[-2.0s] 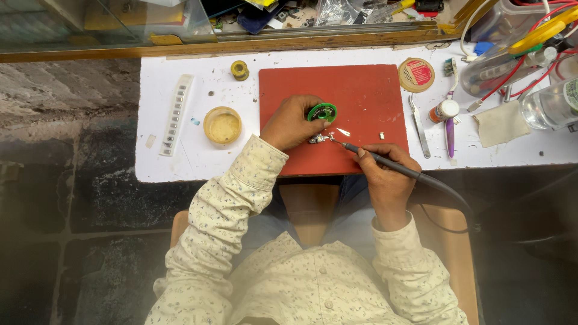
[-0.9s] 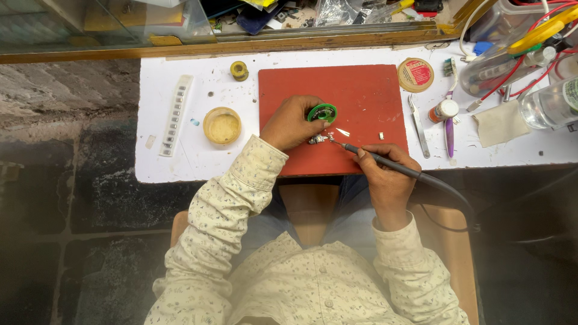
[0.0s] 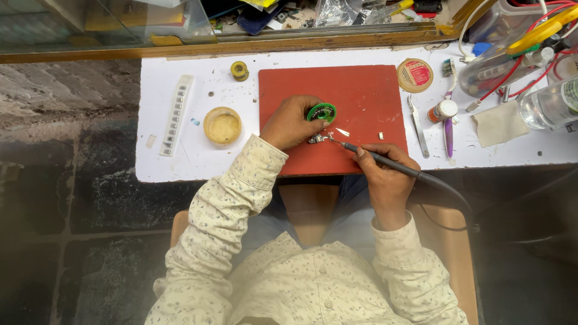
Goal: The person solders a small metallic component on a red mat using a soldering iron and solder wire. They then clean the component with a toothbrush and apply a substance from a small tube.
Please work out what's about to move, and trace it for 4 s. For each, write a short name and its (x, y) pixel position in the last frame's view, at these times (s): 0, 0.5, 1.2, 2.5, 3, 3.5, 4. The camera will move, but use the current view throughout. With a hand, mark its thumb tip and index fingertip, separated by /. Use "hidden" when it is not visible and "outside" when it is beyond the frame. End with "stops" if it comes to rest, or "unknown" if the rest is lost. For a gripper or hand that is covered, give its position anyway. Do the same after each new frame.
right hand: (362, 149)/(364, 147) (370, 148)/(373, 146) (375, 148)/(377, 146) (359, 151)/(363, 148) stops

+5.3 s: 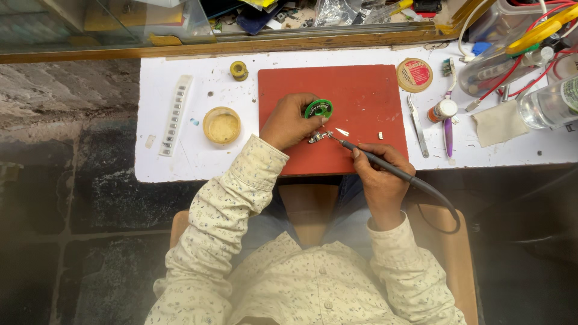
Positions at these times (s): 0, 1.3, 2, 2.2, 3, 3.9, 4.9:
green solder spool: (318, 110) (315, 108) (306, 108) (295, 101) (317, 112) stops
left hand: (324, 118)/(323, 116) (320, 116)/(321, 113) (313, 116)/(314, 112) (303, 109)/(302, 105) (323, 120)/(321, 114) stops

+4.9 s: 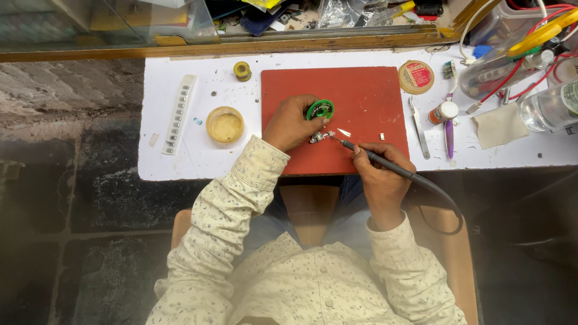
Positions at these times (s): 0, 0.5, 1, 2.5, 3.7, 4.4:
green solder spool: (319, 111) (319, 110) (318, 111) (319, 110) (298, 92) (290, 88)
black soldering iron: (377, 159) (376, 159) (376, 159) (375, 160) (386, 157) (406, 109)
left hand: (326, 119)/(324, 113) (325, 118)/(324, 114) (325, 119)/(324, 115) (326, 119)/(325, 112) (309, 90)/(303, 88) (300, 120)/(291, 107)
right hand: (358, 147)/(361, 145) (357, 150)/(361, 147) (359, 150)/(363, 147) (359, 151)/(363, 147) (371, 147)/(374, 143) (418, 108)/(415, 107)

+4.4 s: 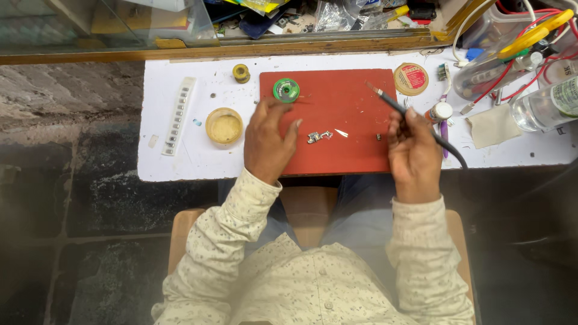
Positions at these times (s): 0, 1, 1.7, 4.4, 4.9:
black soldering iron: (402, 111) (390, 105) stops
purple and white toothbrush: (443, 125) (443, 125) (443, 125) outside outside
left hand: (298, 122)/(289, 109) (266, 131)/(258, 125) (310, 147)/(300, 133) (306, 144)/(302, 137) (310, 145)/(306, 136)
right hand: (414, 110)/(410, 109) (394, 172)/(374, 174) (370, 158)/(372, 150) outside outside

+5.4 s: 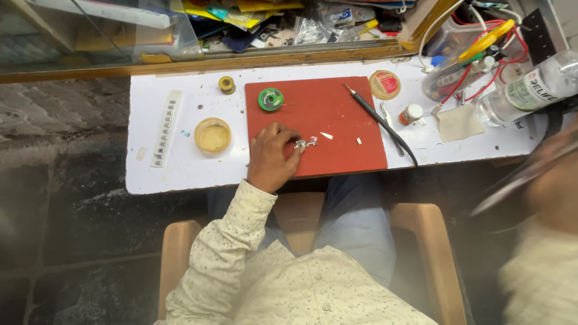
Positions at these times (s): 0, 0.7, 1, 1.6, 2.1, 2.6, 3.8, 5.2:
purple and white toothbrush: (515, 183) (355, 241) (357, 194) (347, 179) (336, 181) (331, 174) (338, 180) (343, 179)
right hand: (545, 122)/(552, 105) (355, 254)/(351, 234) (361, 211)/(360, 190) (353, 201)/(350, 179) (346, 207)/(339, 181) stops

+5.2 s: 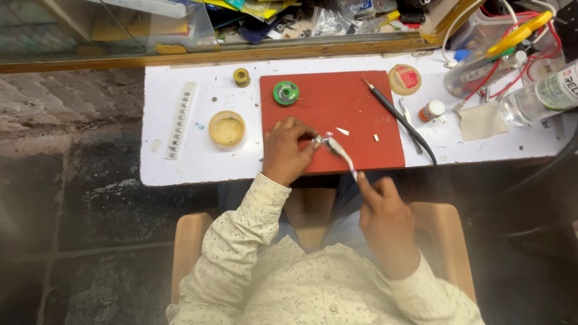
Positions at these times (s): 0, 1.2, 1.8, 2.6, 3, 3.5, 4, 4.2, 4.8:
small metallic circuit board: (322, 139) (322, 138) (321, 139) (322, 141) (322, 141) (320, 130) (319, 129) (315, 128) (321, 145)
purple and white toothbrush: (356, 176) (335, 175) (337, 176) (443, 158) (401, 175) (359, 171) (347, 163) (335, 168) (363, 177)
left hand: (317, 144)/(314, 138) (317, 144)/(314, 139) (317, 144)/(314, 138) (317, 145)/(314, 138) (317, 144)/(316, 140) (318, 126)/(306, 130) (316, 128)/(305, 131) (315, 126)/(303, 129) (316, 146)/(314, 140)
right hand: (358, 201)/(349, 174) (350, 197)/(344, 169) (354, 202)/(348, 174) (441, 187)/(444, 165) (405, 191)/(407, 174) (365, 188)/(364, 171) (350, 186)/(345, 163) (343, 189)/(338, 165) (369, 198)/(369, 181)

